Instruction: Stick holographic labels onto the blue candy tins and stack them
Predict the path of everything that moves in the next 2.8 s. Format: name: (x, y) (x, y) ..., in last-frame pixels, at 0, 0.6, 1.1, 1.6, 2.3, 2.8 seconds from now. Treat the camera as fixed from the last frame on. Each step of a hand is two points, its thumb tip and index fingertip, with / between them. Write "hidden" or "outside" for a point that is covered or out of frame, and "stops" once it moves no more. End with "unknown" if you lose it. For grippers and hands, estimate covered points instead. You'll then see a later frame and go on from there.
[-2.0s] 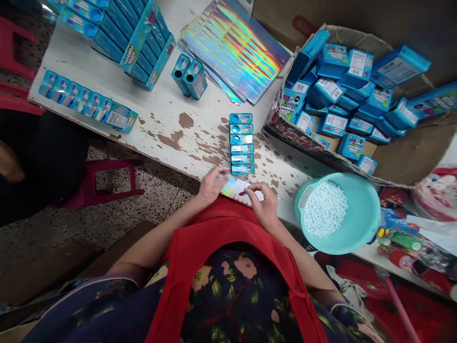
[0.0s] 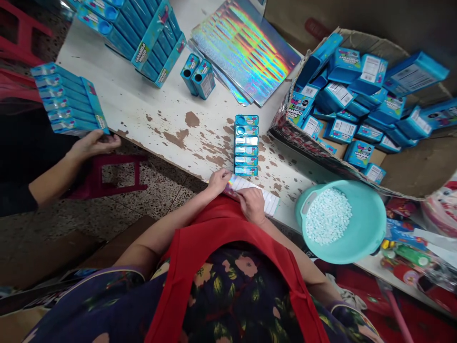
holographic label sheet strip: (253, 194) (245, 192) (245, 192) (245, 192) (253, 196) (242, 194)
small holographic label: hidden (242, 145) (245, 130) stops
left hand: (229, 175)/(229, 178) (234, 145)/(237, 144) (234, 129)/(234, 127) (230, 159)/(227, 163) (230, 177)/(229, 183) (236, 173)/(233, 179)
right hand: (238, 193)/(235, 192) (248, 144)/(247, 145) (249, 130)/(254, 129) (271, 145)/(273, 145) (231, 192)/(230, 191) (244, 166)/(248, 161)

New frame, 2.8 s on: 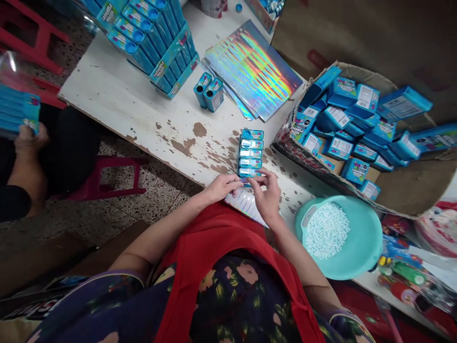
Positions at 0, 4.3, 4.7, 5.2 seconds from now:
holographic label sheet strip: (246, 204) (246, 204) (251, 212) (258, 217)
left hand: (242, 183)/(239, 189) (238, 140)/(240, 134) (235, 200)/(230, 208) (237, 207)/(233, 207)
right hand: (250, 177)/(254, 172) (277, 179)/(267, 175) (267, 218)/(268, 220) (277, 223)/(283, 215)

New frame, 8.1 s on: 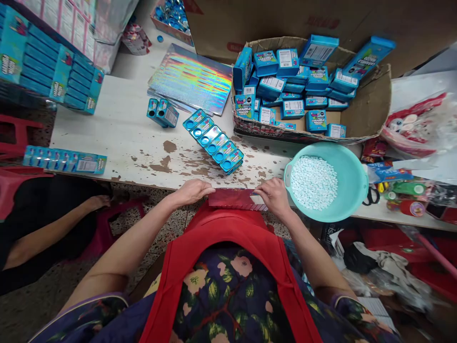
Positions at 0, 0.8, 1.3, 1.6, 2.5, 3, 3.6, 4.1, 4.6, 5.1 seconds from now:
holographic label sheet strip: (238, 199) (234, 190) (232, 188) (233, 189) (229, 188) (229, 188) (229, 188) (225, 184) (229, 186) (230, 186)
tray of six blue candy tins: (214, 141) (214, 141) (214, 141) (214, 141) (214, 141) (214, 141) (216, 141) (226, 133) stops
tray of six blue candy tins: hidden hidden hidden hidden hidden hidden (214, 157) (217, 143) hidden hidden
small holographic label: hidden hidden hidden hidden (226, 172) (223, 163) (231, 163) stops
left hand: (214, 188)/(205, 196) (235, 193)/(240, 189) (251, 182)/(248, 188) (251, 180)/(249, 186) (230, 177)/(229, 175) (222, 168)/(216, 166) (200, 142)/(220, 137) (229, 177)/(230, 180) (245, 180)/(243, 184) (246, 178)/(244, 184)
right hand: (254, 191)/(255, 192) (254, 186)/(254, 189) (258, 184)/(258, 179) (255, 196)/(252, 186) (236, 171)/(238, 174) (232, 158)/(235, 154) (238, 144)/(226, 151) (249, 180)/(250, 179) (252, 187)/(249, 179) (251, 192)/(249, 186)

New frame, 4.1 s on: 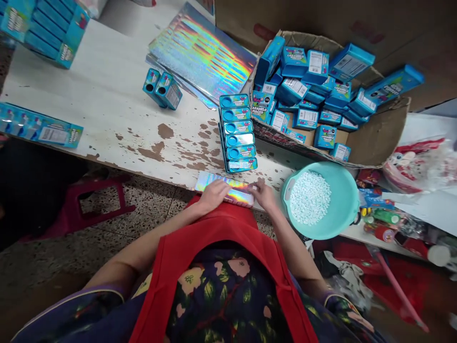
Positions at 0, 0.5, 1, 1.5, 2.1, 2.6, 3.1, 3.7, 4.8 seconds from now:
small holographic label: hidden hidden hidden hidden (262, 196) (235, 155) (239, 154) stops
left hand: (230, 182)/(230, 184) (246, 186)/(242, 190) (246, 184)/(243, 190) (246, 183)/(243, 188) (257, 197)/(258, 198) (226, 155)/(227, 152) (223, 172)/(221, 174) (241, 186)/(237, 190) (224, 144)/(227, 140)
right hand: (249, 187)/(250, 185) (251, 195)/(250, 187) (249, 199)/(248, 192) (248, 201)/(246, 195) (266, 196)/(268, 198) (245, 149)/(247, 153) (266, 164)/(266, 161) (247, 197)/(244, 188) (245, 139)/(247, 143)

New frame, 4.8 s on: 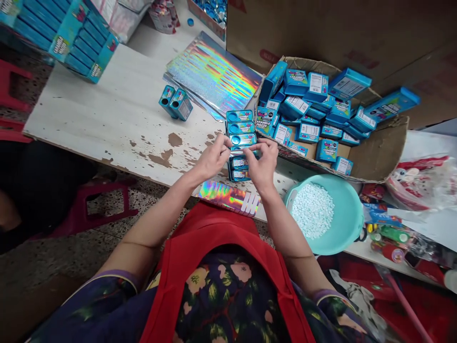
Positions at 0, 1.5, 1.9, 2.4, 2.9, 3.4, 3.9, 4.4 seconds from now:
small holographic label: hidden hidden hidden (249, 205) (237, 152) (239, 139) stops
left hand: (228, 152)/(231, 149) (237, 188)/(234, 194) (237, 189)/(234, 195) (244, 199)/(249, 195) (228, 150)/(230, 146) (227, 139)/(225, 137) (234, 194)/(233, 194) (234, 192)/(232, 196)
right hand: (248, 149)/(250, 152) (243, 208)/(243, 205) (238, 205)/(237, 195) (255, 207)/(256, 210) (245, 147)/(246, 147) (249, 133)/(257, 130) (243, 199)/(244, 193) (241, 199)/(237, 193)

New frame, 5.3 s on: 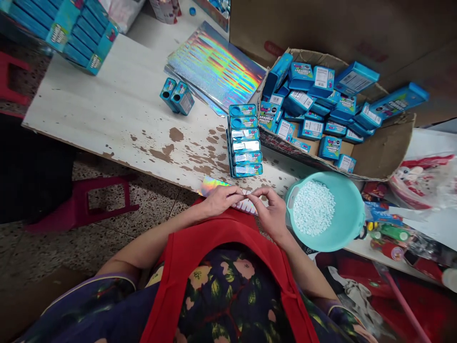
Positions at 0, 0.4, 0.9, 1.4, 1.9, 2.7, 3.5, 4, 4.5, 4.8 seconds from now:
tray of six blue candy tins: (245, 140) (245, 140) (243, 142) (244, 140) (244, 140) (244, 140) (244, 142) (241, 143) (127, 149) (99, 132)
small holographic label: (246, 193) (238, 126) (239, 125) (242, 122) (242, 122) (242, 122) (237, 124) (240, 123) hidden hidden
small holographic label: hidden hidden hidden hidden hidden (237, 148) (238, 109) (240, 110) hidden hidden
left hand: (242, 196)/(242, 199) (229, 129)/(233, 125) (230, 123)/(227, 123) (227, 188)/(225, 188) (229, 182)/(227, 186) (230, 150)/(233, 151) (228, 111)/(225, 105) (229, 152)/(232, 141) (119, 149)/(126, 146) (151, 153)/(145, 149)
right hand: (251, 194)/(253, 196) (248, 126)/(250, 128) (247, 120)/(252, 119) (249, 192)/(251, 187) (232, 199)/(231, 194) (246, 142)/(248, 146) (248, 104)/(251, 96) (253, 162)/(243, 153) (146, 148)/(148, 149) (221, 163)/(218, 165)

